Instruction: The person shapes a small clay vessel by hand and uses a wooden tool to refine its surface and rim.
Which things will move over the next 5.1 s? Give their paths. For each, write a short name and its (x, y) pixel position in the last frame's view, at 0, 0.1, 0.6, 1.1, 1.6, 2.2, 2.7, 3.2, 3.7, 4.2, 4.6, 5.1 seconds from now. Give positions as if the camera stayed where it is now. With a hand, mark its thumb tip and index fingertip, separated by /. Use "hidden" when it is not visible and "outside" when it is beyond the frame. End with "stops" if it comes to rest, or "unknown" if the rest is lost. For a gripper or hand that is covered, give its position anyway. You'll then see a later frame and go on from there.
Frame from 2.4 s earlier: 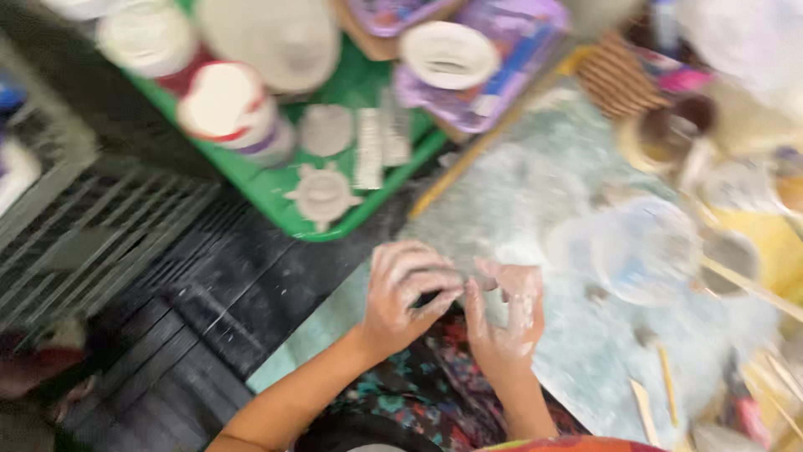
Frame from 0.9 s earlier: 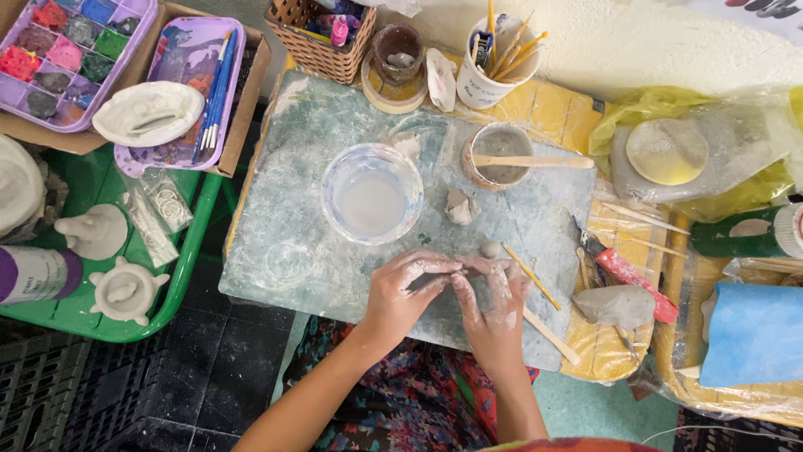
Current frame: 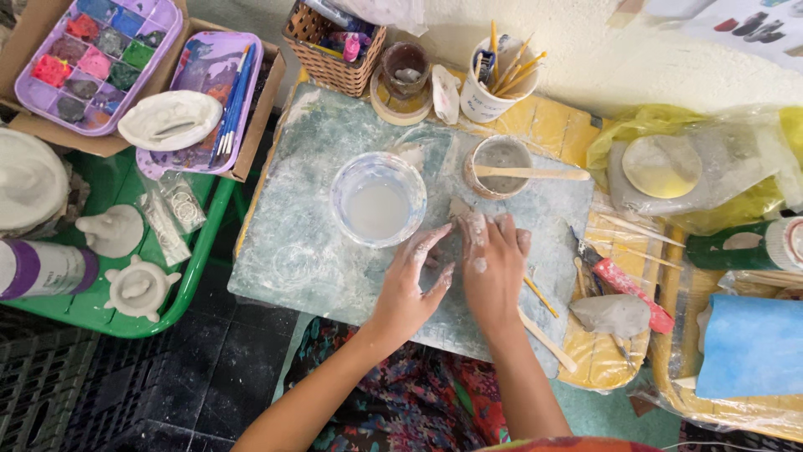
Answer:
small gray clay ball: (518, 262) (521, 262) (535, 264) (500, 268) (472, 271) hidden hidden hidden hidden hidden hidden hidden
left hand: (452, 272)/(444, 228) (448, 270)/(444, 227) (451, 270)/(453, 232) (464, 280)/(468, 261) (465, 260)/(481, 267) (475, 234)/(522, 230) (471, 273)/(525, 216) (497, 285)/(508, 205) (543, 291)/(554, 226) (485, 259)/(495, 211) (498, 267)/(515, 229) (466, 245)/(483, 212)
right hand: (469, 236)/(464, 221) (466, 239)/(460, 221) (481, 271)/(511, 244) (470, 289)/(486, 262) (472, 292)/(486, 260) (524, 271)/(566, 211) (499, 259)/(534, 199) (503, 264)/(532, 205) (545, 274)/(569, 215) (554, 271)/(546, 237) (573, 273)/(553, 235) (456, 264)/(483, 245)

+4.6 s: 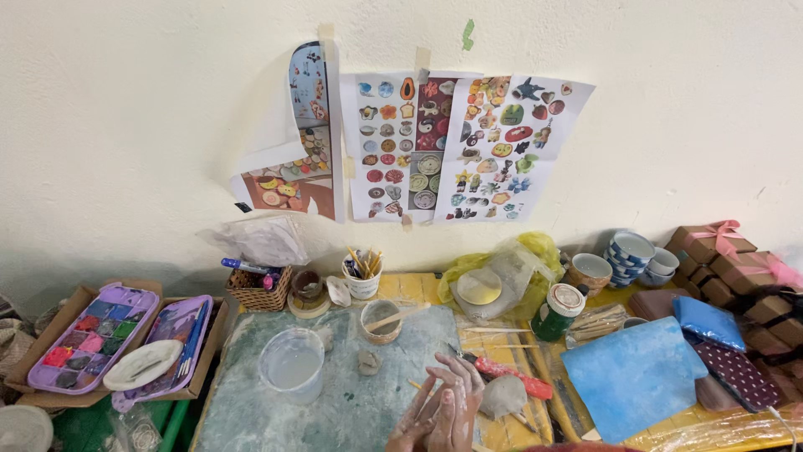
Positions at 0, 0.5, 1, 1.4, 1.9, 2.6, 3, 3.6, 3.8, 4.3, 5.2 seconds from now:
small gray clay ball: hidden hidden (424, 399) (459, 349) (460, 360) (423, 397) (415, 396) (412, 406) stops
left hand: (430, 419)/(434, 380) (394, 409)/(402, 376) (391, 403)/(400, 378) (404, 353)/(417, 340) (413, 365)/(419, 350) (406, 407)/(409, 389) (398, 403)/(405, 391) (399, 407)/(408, 396) (398, 401)/(409, 392) (407, 405)/(415, 396) (402, 404)/(404, 388)
right hand: (451, 391)/(434, 370) (389, 430)/(402, 402) (412, 410)/(415, 396) (468, 353)/(467, 338) (473, 360)/(459, 363) (419, 405)/(434, 390) (412, 402)/(423, 382) (408, 415)/(419, 394) (403, 417)/(418, 387) (408, 413)/(420, 396) (406, 416)/(412, 390)

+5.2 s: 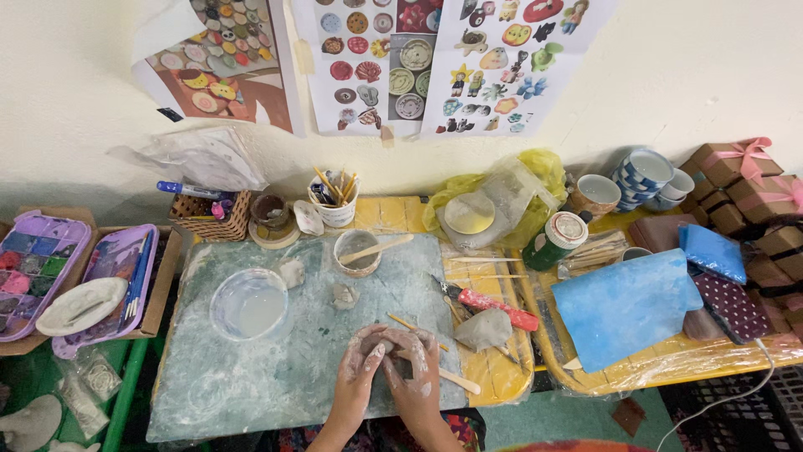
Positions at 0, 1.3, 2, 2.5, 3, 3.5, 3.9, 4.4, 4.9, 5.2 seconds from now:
small gray clay ball: (386, 347) (395, 359) (392, 365) (391, 366) (390, 366) (388, 361) (385, 363) (386, 360) (395, 358) (399, 359)
left hand: (379, 348)/(382, 328) (383, 357)/(386, 331) (379, 358)/(394, 331) (380, 360)/(398, 330) (375, 360)/(400, 332) (374, 353)/(397, 335) (373, 349)/(399, 334) (376, 362)/(397, 343) (383, 366)/(395, 348) (389, 365)/(400, 349)
right hand: (382, 360)/(389, 336) (382, 367)/(392, 350) (376, 378)/(388, 351) (375, 380)/(389, 349) (374, 380)/(388, 361) (377, 374)/(390, 349) (376, 379)/(387, 353) (380, 379)/(393, 347) (393, 368)/(399, 346) (396, 366)/(403, 356)

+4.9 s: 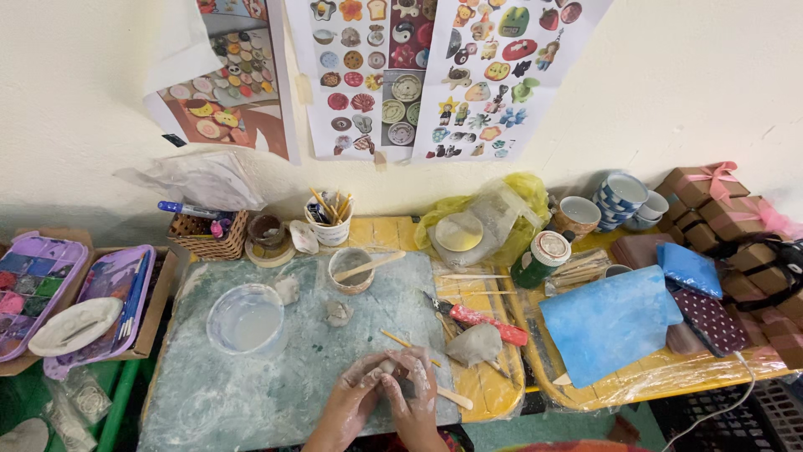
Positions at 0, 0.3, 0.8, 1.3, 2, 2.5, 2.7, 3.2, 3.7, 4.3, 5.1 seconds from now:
small gray clay ball: (386, 367) (390, 368) (391, 369) (394, 365) (376, 354) (372, 360) (367, 360) (371, 361) (374, 357) stops
left hand: (374, 374)/(386, 357) (380, 374)/(391, 359) (382, 375)/(392, 362) (387, 374)/(391, 356) (366, 365)/(366, 345) (368, 369)/(366, 353) (364, 366)/(367, 354) (368, 367)/(369, 349) (369, 365)/(371, 346) stops
right hand: (384, 377)/(391, 355) (388, 374)/(394, 364) (393, 371)/(397, 364) (398, 368)/(403, 361) (385, 369)/(387, 346) (376, 373)/(381, 351) (371, 373)/(380, 353) (380, 357)/(383, 349) stops

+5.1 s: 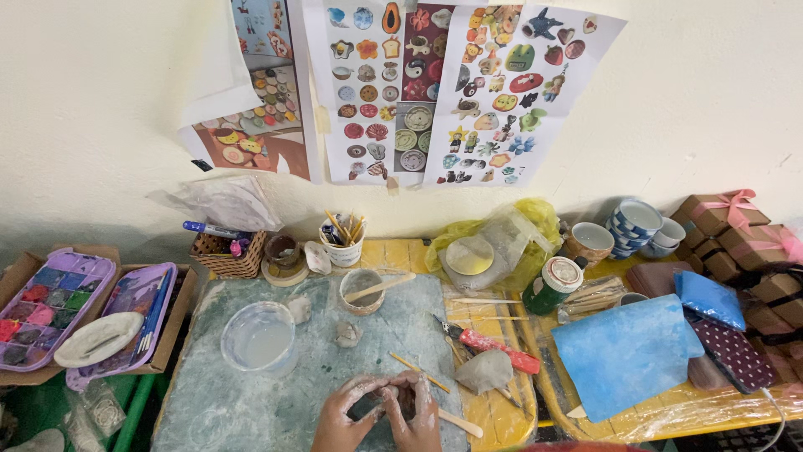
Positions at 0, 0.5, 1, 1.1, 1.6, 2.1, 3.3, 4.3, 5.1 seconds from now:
small gray clay ball: (388, 393) (379, 391) (382, 391) (381, 391) (381, 392) (382, 391) (386, 391) hidden (382, 413)
left hand: (381, 409)/(384, 380) (376, 399)/(374, 380) (379, 404)/(379, 379) (378, 405)/(381, 378) (379, 403)/(380, 378) (378, 404)/(378, 378) (383, 411)/(385, 385) (385, 414)/(386, 388) (387, 430)/(381, 396)
right hand: (387, 393)/(396, 383) (373, 398)/(389, 383) (381, 392)/(390, 387) (380, 392)/(389, 388) (376, 398)/(390, 385) (378, 396)/(391, 383) (386, 398)/(385, 401) (386, 400)/(379, 399) (421, 414)/(415, 404)

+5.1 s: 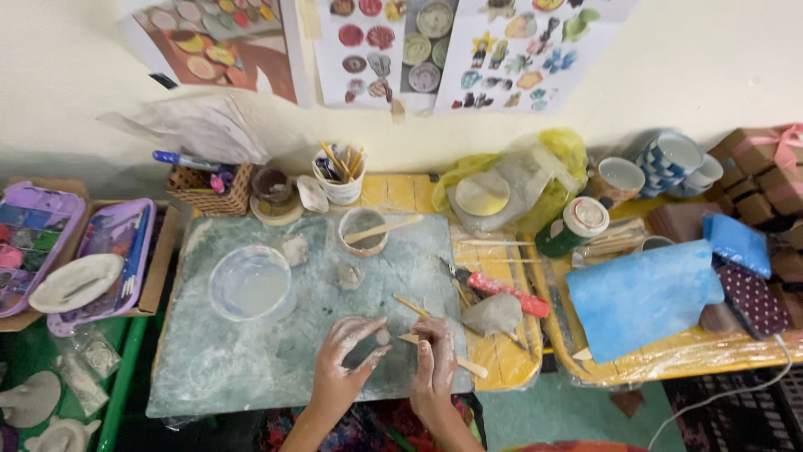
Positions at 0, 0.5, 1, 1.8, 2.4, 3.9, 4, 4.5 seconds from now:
small gray clay ball: (383, 336) (378, 369) (391, 390) (399, 405) (397, 405) (416, 412) (407, 407) (408, 412)
thin wooden sculpting tool with rounded tip: (463, 296) (463, 296) (463, 296) (452, 348) (437, 334) (396, 385) (391, 377) (397, 377)
left hand: (388, 352)/(383, 321) (380, 383)/(375, 357) (395, 402)/(387, 375) (399, 427)/(395, 388) (400, 426)/(395, 390) (365, 410)/(360, 372) (365, 412)/(363, 374) (364, 414)/(365, 376)
right hand: (423, 340)/(416, 329) (458, 364)/(467, 356) (467, 374)/(472, 368) (472, 368)/(488, 363) (467, 338)/(477, 340) (409, 427)/(419, 395) (408, 425)/(413, 392) (403, 434)/(412, 390)

